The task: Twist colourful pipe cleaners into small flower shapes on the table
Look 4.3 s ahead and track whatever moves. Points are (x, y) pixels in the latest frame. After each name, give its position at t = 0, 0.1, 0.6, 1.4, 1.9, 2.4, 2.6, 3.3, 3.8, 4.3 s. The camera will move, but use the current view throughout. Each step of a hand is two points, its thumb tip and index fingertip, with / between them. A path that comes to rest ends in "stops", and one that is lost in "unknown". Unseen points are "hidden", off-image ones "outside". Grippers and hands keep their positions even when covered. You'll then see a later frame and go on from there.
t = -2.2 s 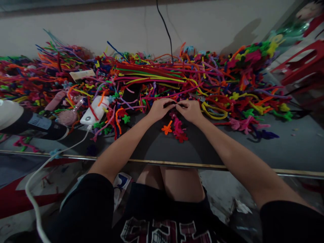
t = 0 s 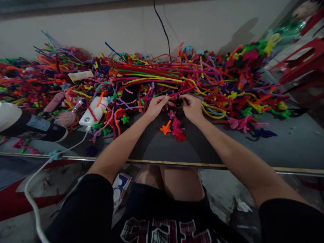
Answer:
left hand: (170, 96)/(173, 100) (171, 97)/(173, 100) (174, 106)/(174, 104) (169, 103)/(173, 99) (168, 107)/(173, 106) (169, 110)/(171, 109) (170, 110)/(170, 110) (172, 103)/(172, 106) (173, 101)/(171, 102) (174, 101)/(172, 101)
right hand: (180, 99)/(176, 98) (180, 99)/(176, 98) (176, 103)/(172, 102) (174, 105)/(175, 110) (173, 112)/(175, 113) (173, 114)/(175, 115) (174, 111)/(177, 114) (175, 106)/(177, 109) (174, 104)/(177, 110) (174, 103)/(177, 109)

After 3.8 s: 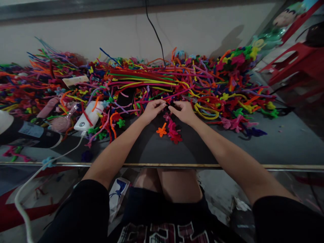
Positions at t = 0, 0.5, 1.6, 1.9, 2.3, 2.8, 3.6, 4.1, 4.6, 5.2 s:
right hand: (169, 107)/(172, 112) (169, 106)/(172, 112) (169, 104)/(171, 110) (169, 104)/(169, 108) (170, 104)/(171, 109) (171, 105)/(169, 107) (169, 105)/(169, 106) (170, 104)/(170, 105) (171, 106)/(168, 99) (174, 105)/(168, 101)

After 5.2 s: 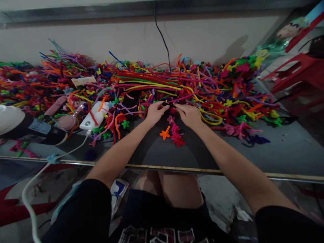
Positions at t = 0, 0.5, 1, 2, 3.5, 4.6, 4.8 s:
left hand: (169, 106)/(168, 106) (176, 112)/(173, 113) (176, 118)/(176, 117) (173, 110)/(171, 110) (171, 113)/(174, 110) stops
right hand: (178, 109)/(172, 104) (184, 103)/(181, 101) (176, 110)/(173, 111) (171, 112)/(175, 117) stops

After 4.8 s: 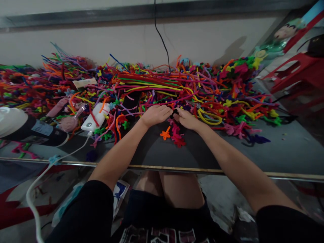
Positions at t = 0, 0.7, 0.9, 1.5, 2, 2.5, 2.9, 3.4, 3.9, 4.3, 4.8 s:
left hand: (169, 113)/(172, 112) (171, 112)/(170, 116) (171, 109)/(171, 111) (172, 110)/(172, 113) (172, 112)/(171, 116) (174, 113)/(174, 110) (172, 111)/(172, 110) (171, 109)/(169, 113) (171, 109)/(170, 111) (171, 112)/(171, 111) (176, 118)/(171, 118)

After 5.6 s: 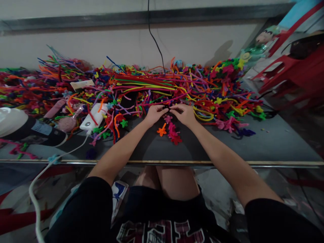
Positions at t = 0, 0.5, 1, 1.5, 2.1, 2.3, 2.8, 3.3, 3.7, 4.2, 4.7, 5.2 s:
left hand: (170, 109)/(168, 111) (170, 110)/(167, 113) (170, 109)/(167, 112) (170, 109)/(166, 115) (170, 111)/(166, 116) (170, 111)/(167, 117) (171, 110)/(168, 115) (168, 106)/(166, 108) (170, 110)/(168, 112) (171, 112)/(169, 114) (171, 113)/(165, 117) (168, 109)/(169, 108)

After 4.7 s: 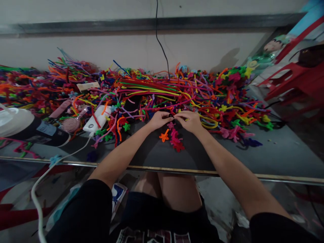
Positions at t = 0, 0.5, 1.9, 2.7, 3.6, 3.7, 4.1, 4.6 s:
left hand: (174, 118)/(169, 122) (172, 114)/(173, 113) (174, 114)/(173, 114) (174, 115)/(173, 118) (174, 115)/(174, 114) (174, 116)/(174, 114) (175, 117)/(174, 115) (175, 121)/(174, 120)

